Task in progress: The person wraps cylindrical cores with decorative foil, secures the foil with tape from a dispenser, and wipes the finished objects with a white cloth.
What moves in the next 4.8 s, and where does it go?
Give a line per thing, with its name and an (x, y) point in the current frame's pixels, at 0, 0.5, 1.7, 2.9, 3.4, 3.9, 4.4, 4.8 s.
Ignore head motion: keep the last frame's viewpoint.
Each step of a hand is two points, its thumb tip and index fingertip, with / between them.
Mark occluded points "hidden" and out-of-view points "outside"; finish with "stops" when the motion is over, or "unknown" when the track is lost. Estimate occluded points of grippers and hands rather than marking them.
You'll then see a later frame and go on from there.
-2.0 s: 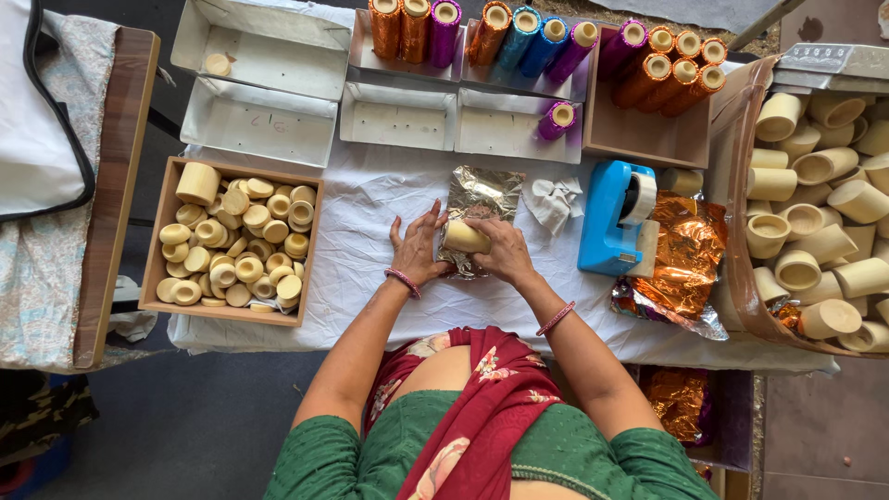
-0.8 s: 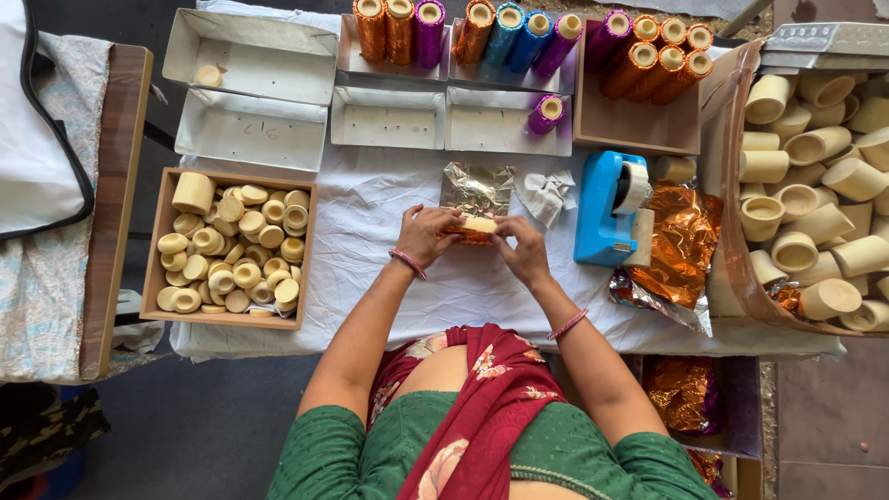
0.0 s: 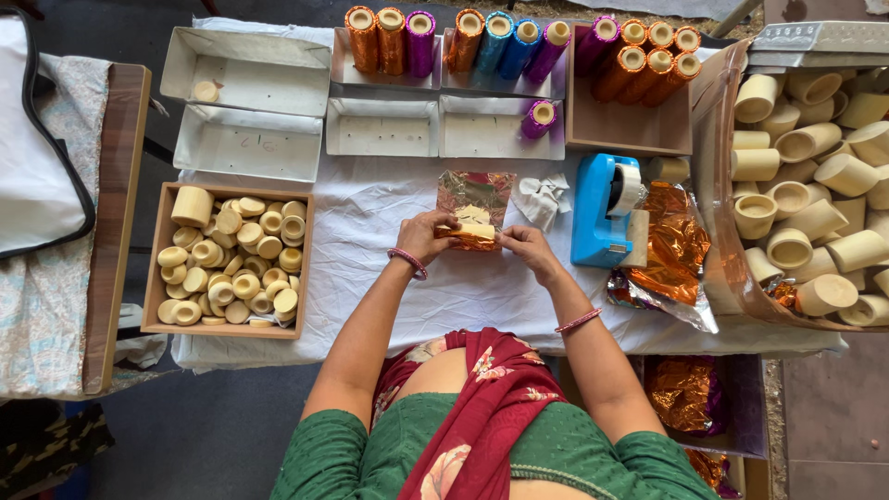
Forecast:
left hand: (459, 242)/(456, 229) (460, 239)/(457, 226) (460, 222)/(458, 215) (461, 222)/(458, 214) (462, 224)/(456, 213) (462, 229)/(457, 216) (462, 231)/(456, 220) (461, 242)/(456, 231)
right hand: (497, 236)/(497, 243) (504, 238)/(509, 226) (500, 238)/(512, 229) (503, 236)/(503, 231) (510, 215)/(509, 214) (540, 203)/(541, 202) (516, 270)/(522, 251) (506, 252)/(519, 227)

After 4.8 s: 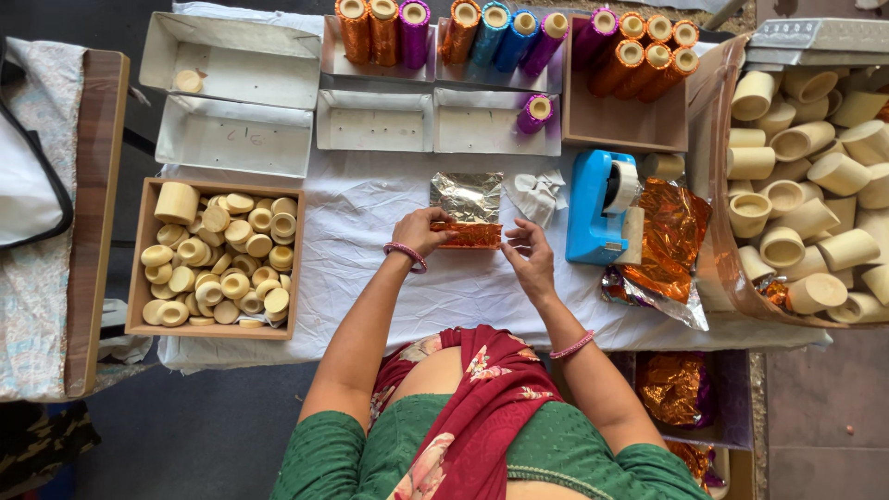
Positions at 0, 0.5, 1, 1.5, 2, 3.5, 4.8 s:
orange and silver foil wrapper: (465, 212) (462, 209) (460, 209) (467, 239) (466, 221) (461, 206) (464, 219)
left hand: (456, 234)/(451, 223) (455, 227)/(448, 216) (462, 235)/(451, 194) (455, 262)/(453, 199) (454, 237)/(454, 186) (453, 219)/(456, 164) (454, 228)/(451, 187)
right hand: (502, 246)/(515, 220) (466, 247)/(464, 199) (460, 248)/(451, 182) (467, 247)/(459, 202) (476, 246)/(461, 225) (471, 216)/(463, 189) (462, 197)/(454, 189)

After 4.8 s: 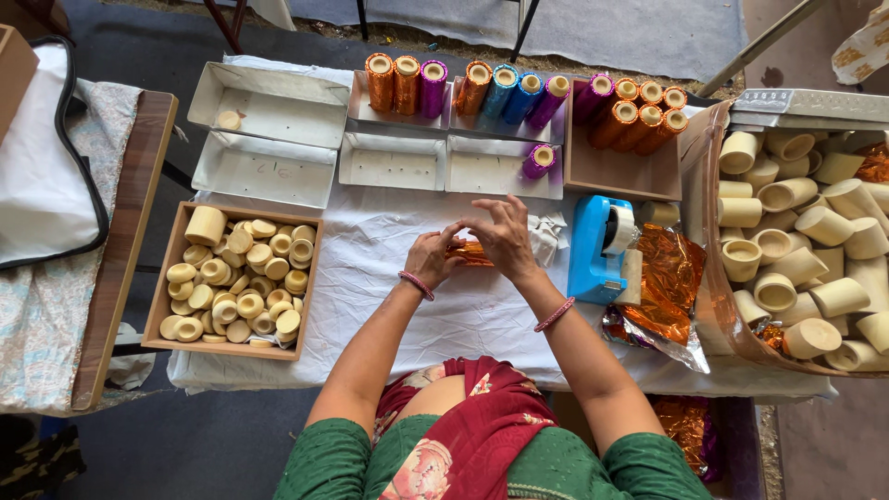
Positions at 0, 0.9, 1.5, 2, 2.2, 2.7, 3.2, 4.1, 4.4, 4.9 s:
left hand: (462, 260)/(461, 222) (461, 259)/(466, 255) (464, 265)/(467, 250) (462, 270)/(467, 261) (462, 271)/(467, 259) (460, 270)/(465, 265) (460, 265)/(463, 260) (462, 268)/(461, 265) (463, 265)/(463, 257) (475, 276)/(464, 241)
right hand: (472, 230)/(465, 222) (484, 252)/(484, 248) (477, 262)/(481, 244) (481, 261)/(489, 245) (479, 265)/(493, 240) (476, 262)/(497, 244) (475, 262)/(484, 250) (477, 265)/(480, 246) (478, 269)/(476, 252) (485, 273)/(507, 260)

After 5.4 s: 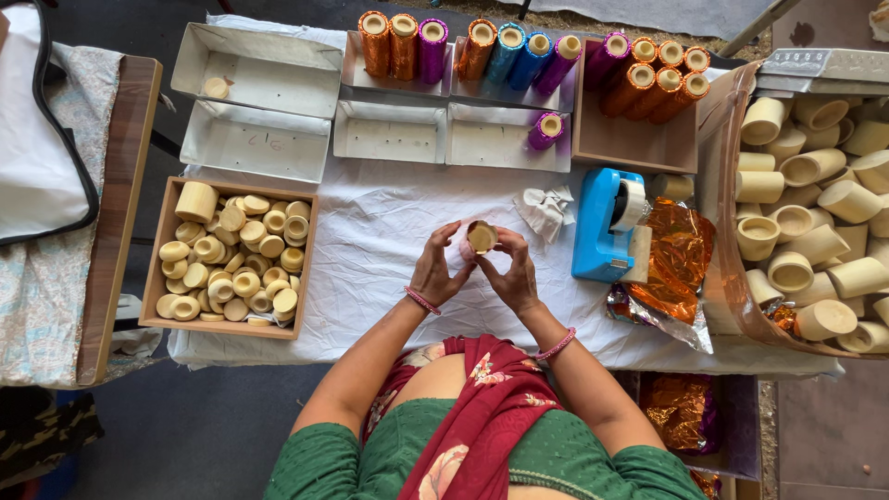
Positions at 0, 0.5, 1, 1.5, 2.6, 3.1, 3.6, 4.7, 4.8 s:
left hand: (475, 265)/(455, 225) (473, 267)/(474, 236) (487, 272)/(478, 236) (481, 263)/(478, 245) (480, 256)/(480, 248) (485, 254)/(481, 246) stops
right hand: (476, 258)/(499, 235) (481, 258)/(486, 243) (467, 262)/(499, 236) (486, 257)/(507, 239) (487, 254)/(499, 245) (492, 253)/(493, 242) (492, 243)/(492, 238) stops

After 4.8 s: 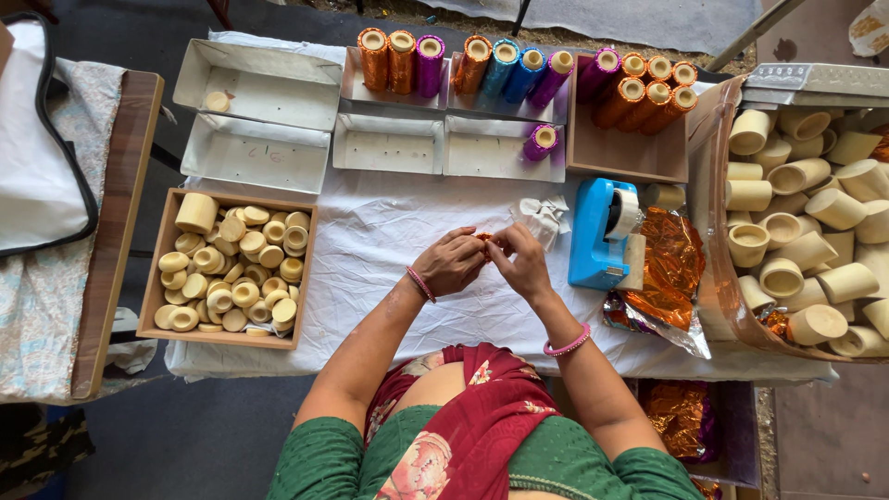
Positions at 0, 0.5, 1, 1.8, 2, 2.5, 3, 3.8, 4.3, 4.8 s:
small round cream cap: hidden hidden hidden hidden hidden hidden hidden (427, 255) (489, 244) (483, 244)
left hand: (484, 262)/(486, 253) (484, 260)/(484, 246) (482, 239)/(474, 216) (480, 238)/(476, 220) (418, 229)/(408, 209) (277, 278)/(269, 281) (265, 260)/(258, 260) (426, 259)/(423, 242) (463, 229)/(467, 221) (478, 245)/(478, 232)
right hand: (490, 245)/(495, 242) (490, 261)/(495, 254) (493, 242)/(499, 235) (485, 269)/(493, 252) (502, 268)/(509, 254) (525, 259)/(531, 250) (534, 265)/(541, 256) (486, 281)/(492, 266) (487, 260)/(492, 231) (484, 258)/(482, 234)

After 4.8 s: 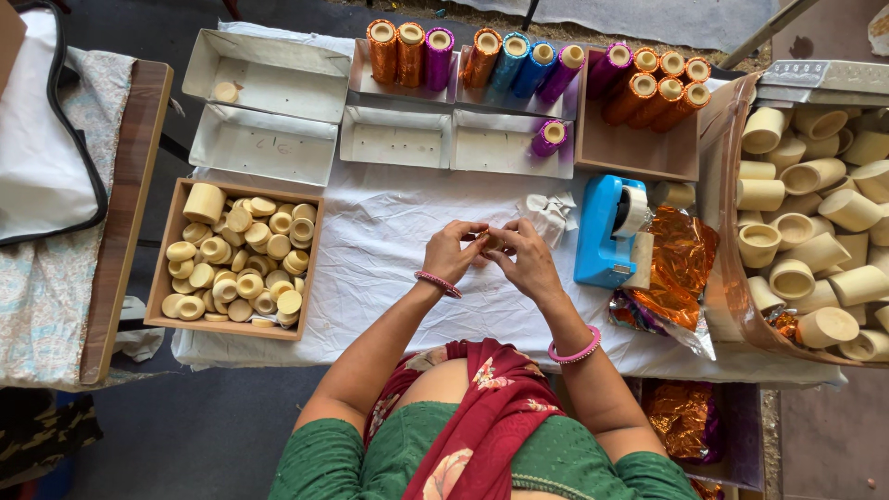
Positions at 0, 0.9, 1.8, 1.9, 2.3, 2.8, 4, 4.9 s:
orange and silver foil wrapper: (483, 250) (489, 249) (498, 239) (515, 216) (626, 103) (618, 99) stops
small round cream cap: (490, 239) (492, 239) (506, 230) (526, 206) (639, 88) (626, 86) stops
cream cylindrical core: hidden hidden hidden hidden hidden hidden (799, 138) (466, 249)
crumpled white cloth: (547, 217) (547, 217) (547, 217) (547, 217) (547, 217) (547, 217) (547, 217) (486, 248)
left hand: (485, 240)/(485, 227) (487, 247)/(487, 232) (463, 256)/(450, 222) (462, 260)/(443, 224) (456, 255)/(443, 228) (460, 254)/(447, 230) (452, 259)/(438, 237) (452, 239)/(470, 235)
right hand: (491, 252)/(489, 229) (497, 251)/(496, 234) (499, 251)/(510, 203) (520, 228)/(536, 180) (619, 113)/(654, 69) (610, 114)/(636, 71) (812, 146)/(815, 140) (503, 256)/(496, 244)

